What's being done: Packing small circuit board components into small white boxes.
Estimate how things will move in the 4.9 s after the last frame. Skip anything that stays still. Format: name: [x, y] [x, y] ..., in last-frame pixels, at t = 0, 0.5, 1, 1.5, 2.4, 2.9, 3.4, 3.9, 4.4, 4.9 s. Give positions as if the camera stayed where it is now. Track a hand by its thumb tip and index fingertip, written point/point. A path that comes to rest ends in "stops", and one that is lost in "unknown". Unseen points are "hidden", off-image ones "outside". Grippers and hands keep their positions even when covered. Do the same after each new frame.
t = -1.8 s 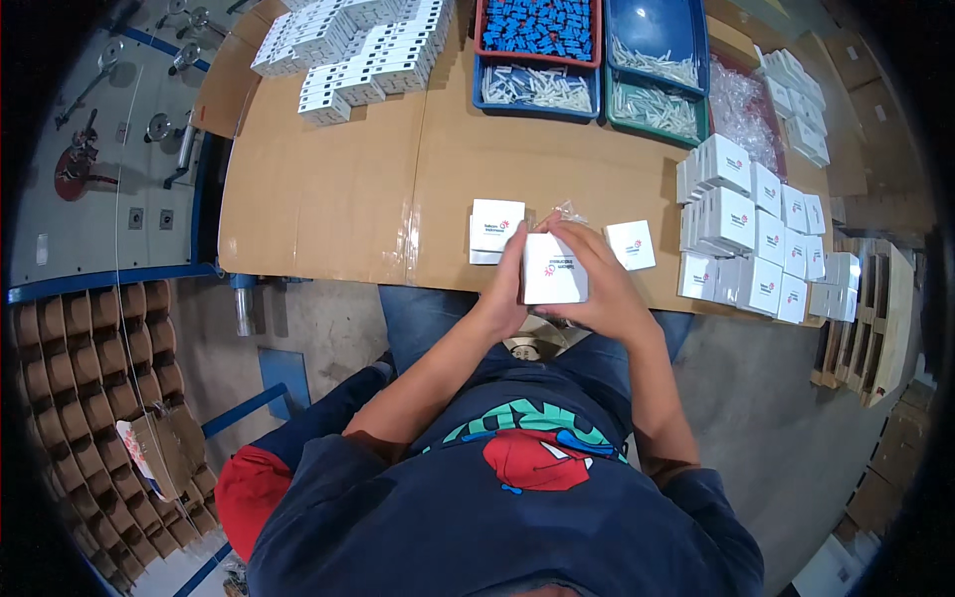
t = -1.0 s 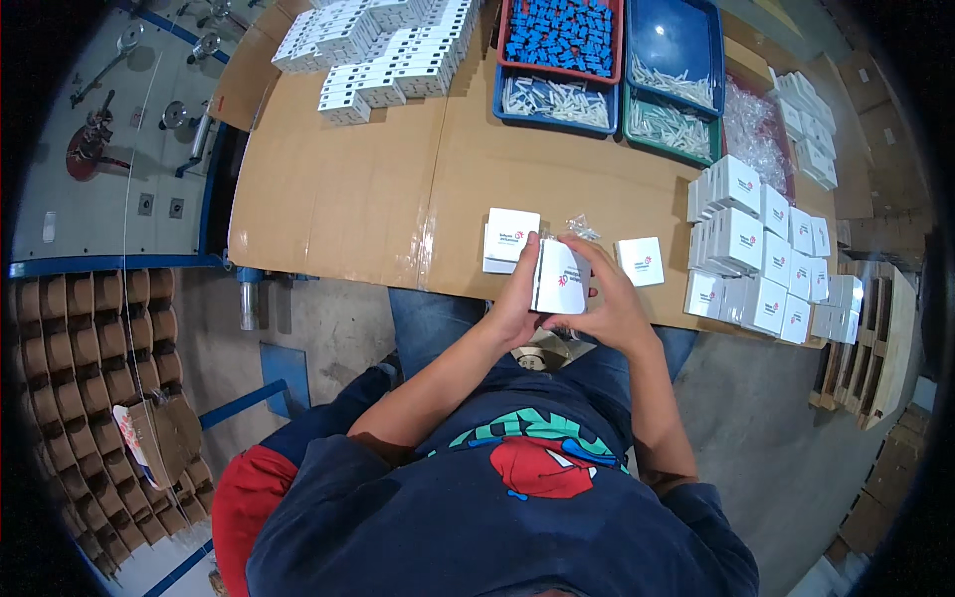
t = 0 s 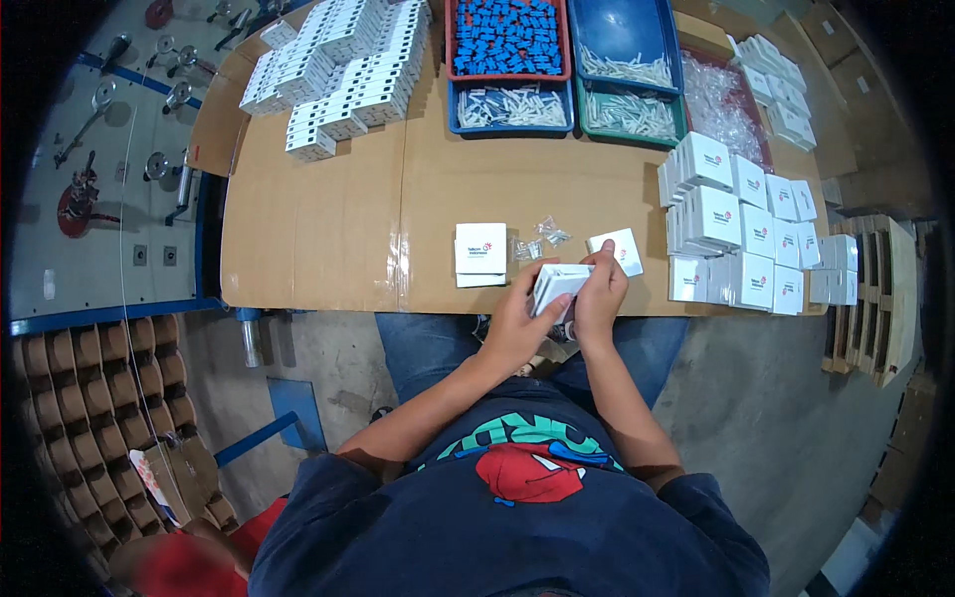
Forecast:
small white box with logo: [558, 288] [564, 291] [547, 292] [539, 291] [584, 276] [616, 250] [615, 253] [689, 282] stops
small white box with logo: [480, 248] [480, 248] [480, 248] [480, 248] [480, 248] [480, 248] [481, 243] [477, 250] [473, 252] [462, 253]
left hand: [565, 300]/[558, 265] [564, 295]/[561, 275] [552, 305]/[546, 279] [537, 286]/[533, 276] [558, 272]/[565, 265] [528, 282]/[509, 251] [501, 264]/[467, 214] [493, 274]/[466, 222] [489, 278]/[465, 225] [483, 279]/[450, 224]
right hand: [607, 244]/[582, 272] [614, 248]/[586, 274] [562, 301]/[558, 284] [564, 295]/[560, 283] [576, 287]/[601, 260] [610, 254]/[632, 230] [592, 277]/[627, 235] [664, 292]/[701, 283] [667, 292]/[698, 282] [646, 278]/[662, 266]

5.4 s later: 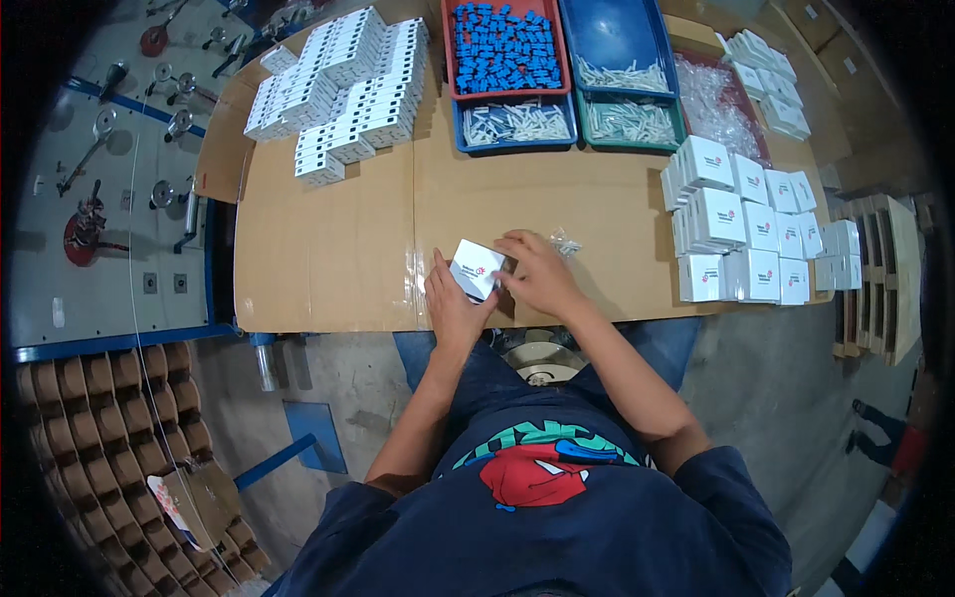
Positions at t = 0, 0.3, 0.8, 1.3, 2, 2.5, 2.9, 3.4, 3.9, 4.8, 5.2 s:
small white box with logo: [476, 269] [485, 265] [497, 283] [497, 297] [499, 313] [507, 331] [502, 347] [510, 388] [509, 394] [513, 322] [492, 300]
white box lid: hidden hidden hidden hidden hidden hidden hidden hidden hidden [564, 363] [582, 335]
left hand: [491, 293]/[434, 249] [494, 302]/[453, 244] [481, 262]/[507, 262] [495, 288]/[502, 275] [473, 289]/[509, 292] [479, 297]/[518, 299] [476, 297]/[513, 293] [483, 342]/[512, 342] [487, 348]/[512, 351] [468, 287]/[524, 284] [441, 274]/[497, 264]
right hand: [503, 273]/[501, 244] [486, 288]/[485, 240] [505, 302]/[490, 250] [507, 320]/[498, 270] [512, 343]/[499, 282] [502, 339]/[506, 300] [486, 300]/[502, 304] [483, 353]/[502, 357] [487, 362]/[504, 363] [525, 317]/[535, 311] [539, 288]/[550, 278]

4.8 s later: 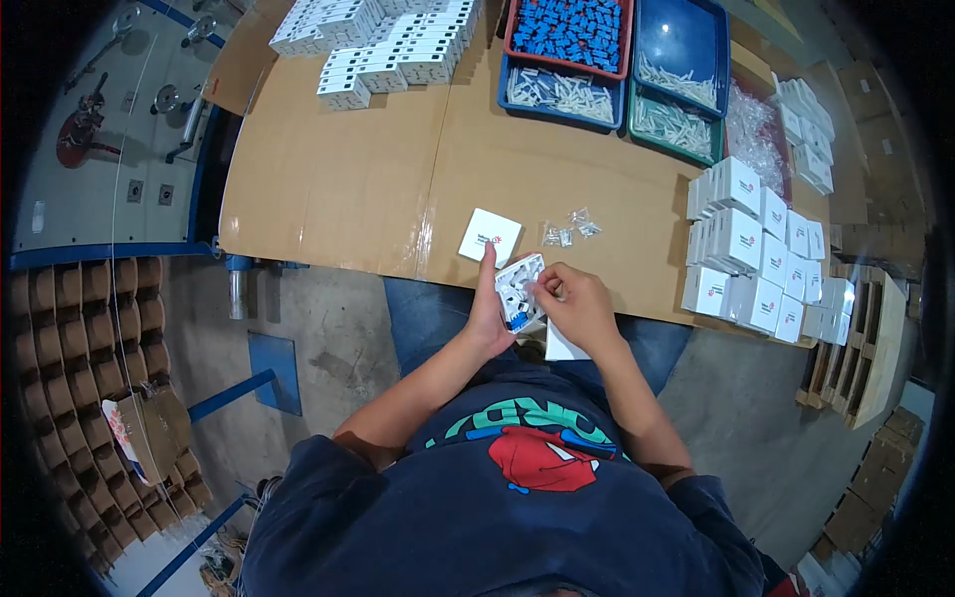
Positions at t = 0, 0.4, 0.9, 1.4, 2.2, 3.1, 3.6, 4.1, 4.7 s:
small white box with logo: [519, 291] [503, 264] [494, 260] [492, 280] [572, 289] [571, 289] [574, 309] stops
white box lid: [564, 343] [587, 319] [552, 345] [606, 186] hidden hidden hidden hidden hidden
left hand: [481, 245]/[538, 256] [457, 226]/[515, 229] [501, 257]/[497, 223] [460, 243]/[507, 244] [557, 235]/[591, 268] [557, 240]/[585, 268] [578, 324]/[580, 318] [581, 326]/[578, 323] [574, 319]/[574, 316]
right hand: [534, 289]/[545, 285] [555, 263]/[567, 255] [506, 301]/[509, 286] [589, 122]/[593, 124] [566, 330]/[576, 253] [564, 330]/[576, 251] [594, 261]/[577, 282] [609, 262]/[589, 287] [608, 252]/[587, 277]

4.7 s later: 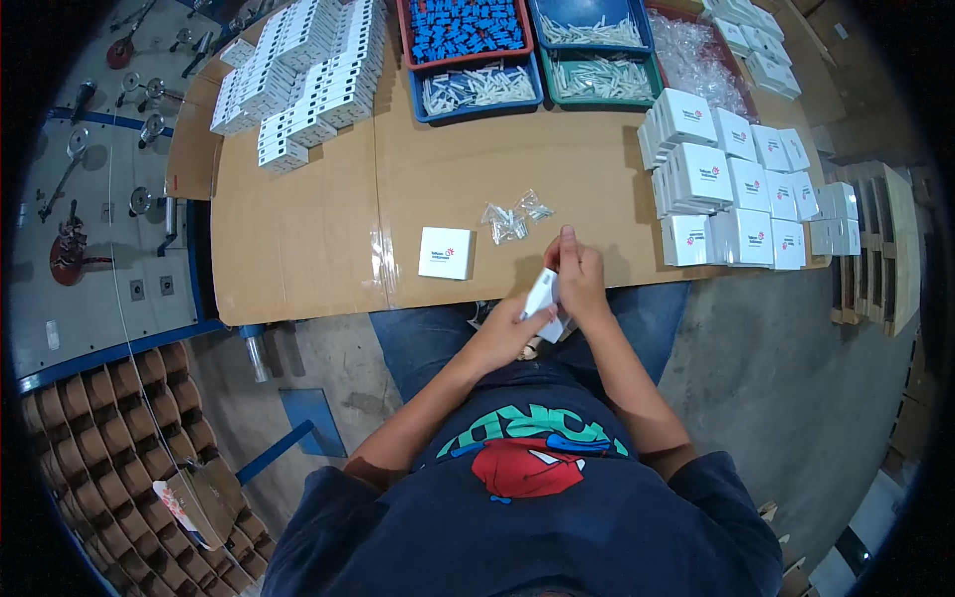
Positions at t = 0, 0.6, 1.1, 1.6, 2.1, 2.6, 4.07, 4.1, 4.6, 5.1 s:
small white box with logo: [545, 303] [549, 278] [641, 251] [693, 241] stops
small white box with logo: [445, 252] [445, 252] [445, 252] [447, 249] [446, 250] [492, 268] [497, 291] [495, 289] [507, 299] [496, 302]
left hand: [548, 309]/[550, 306] [540, 274]/[546, 264] [570, 272]/[574, 261] [465, 253]/[452, 230] [470, 269]/[417, 229] [480, 285]/[447, 242] [497, 274]/[500, 264] [497, 275]/[497, 263] [539, 340]/[502, 262] [527, 353]/[494, 258]
right hand: [563, 232]/[552, 264] [571, 286]/[569, 280] [648, 278]/[651, 265] [703, 271]/[704, 270] [609, 266]/[609, 259] [489, 272]/[491, 238] [515, 320]/[505, 268] [516, 319]/[509, 264] [503, 304]/[500, 270] [500, 291]/[488, 283]

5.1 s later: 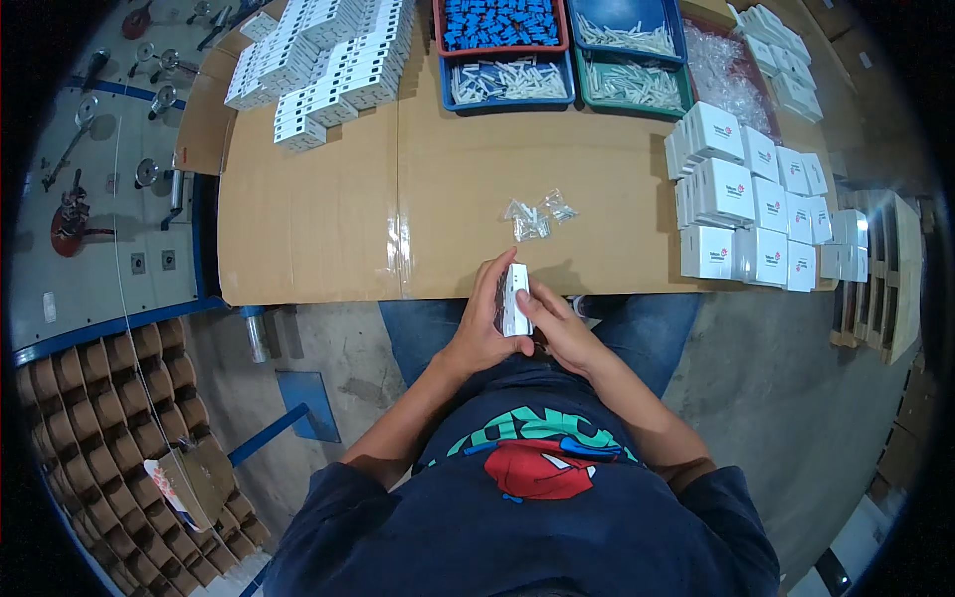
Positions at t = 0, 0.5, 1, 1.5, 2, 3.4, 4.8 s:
small white box with logo: [515, 300] [516, 304] [517, 287] [507, 243] [499, 244] [488, 266] [502, 262]
white box lid: hidden hidden hidden [565, 271] [564, 240] [541, 190] hidden
left hand: [545, 355]/[516, 255] [550, 345]/[506, 264] [548, 318]/[504, 250] [463, 223]/[506, 204] [455, 218]/[503, 206] [458, 245]/[501, 235] [482, 249]/[502, 216]
right hand: [520, 289]/[506, 280] [531, 293]/[507, 308] [536, 272]/[511, 273] [574, 230]/[557, 235] [536, 241]/[545, 232] [555, 142]/[523, 161] [500, 265]/[510, 216]

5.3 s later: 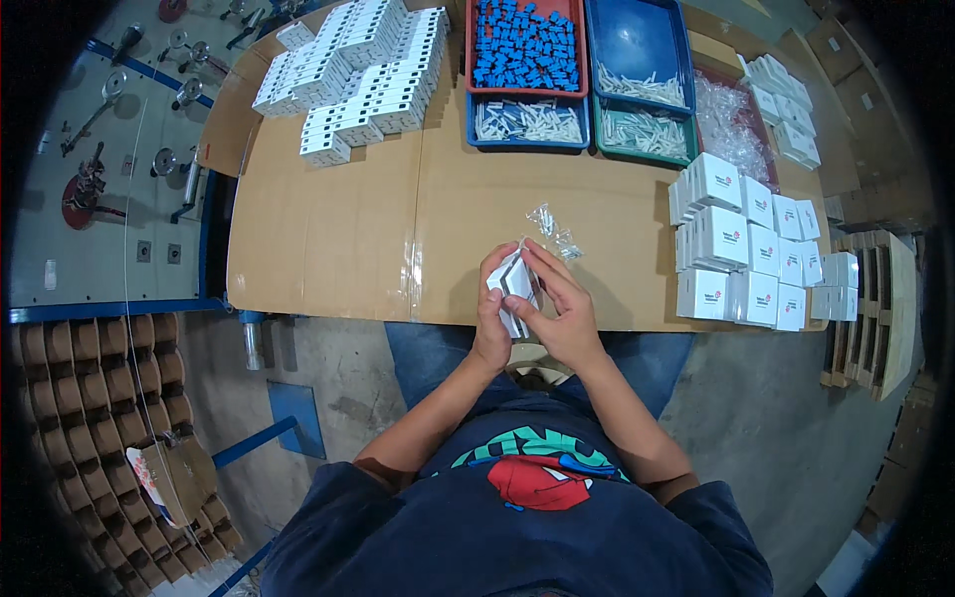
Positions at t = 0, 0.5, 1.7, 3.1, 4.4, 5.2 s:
small white box with logo: [515, 293] [512, 290] [552, 307] [551, 312] [712, 289] [712, 289]
left hand: [494, 286]/[510, 247] [494, 289]/[510, 247] [557, 325]/[562, 281] [548, 301]/[551, 282] [539, 293]/[543, 287] outside
right hand: [511, 302]/[526, 254] [506, 310]/[521, 256] [605, 247]/[568, 285] [556, 325]/[555, 310] [718, 328]/[717, 325] [668, 363]/[685, 351]

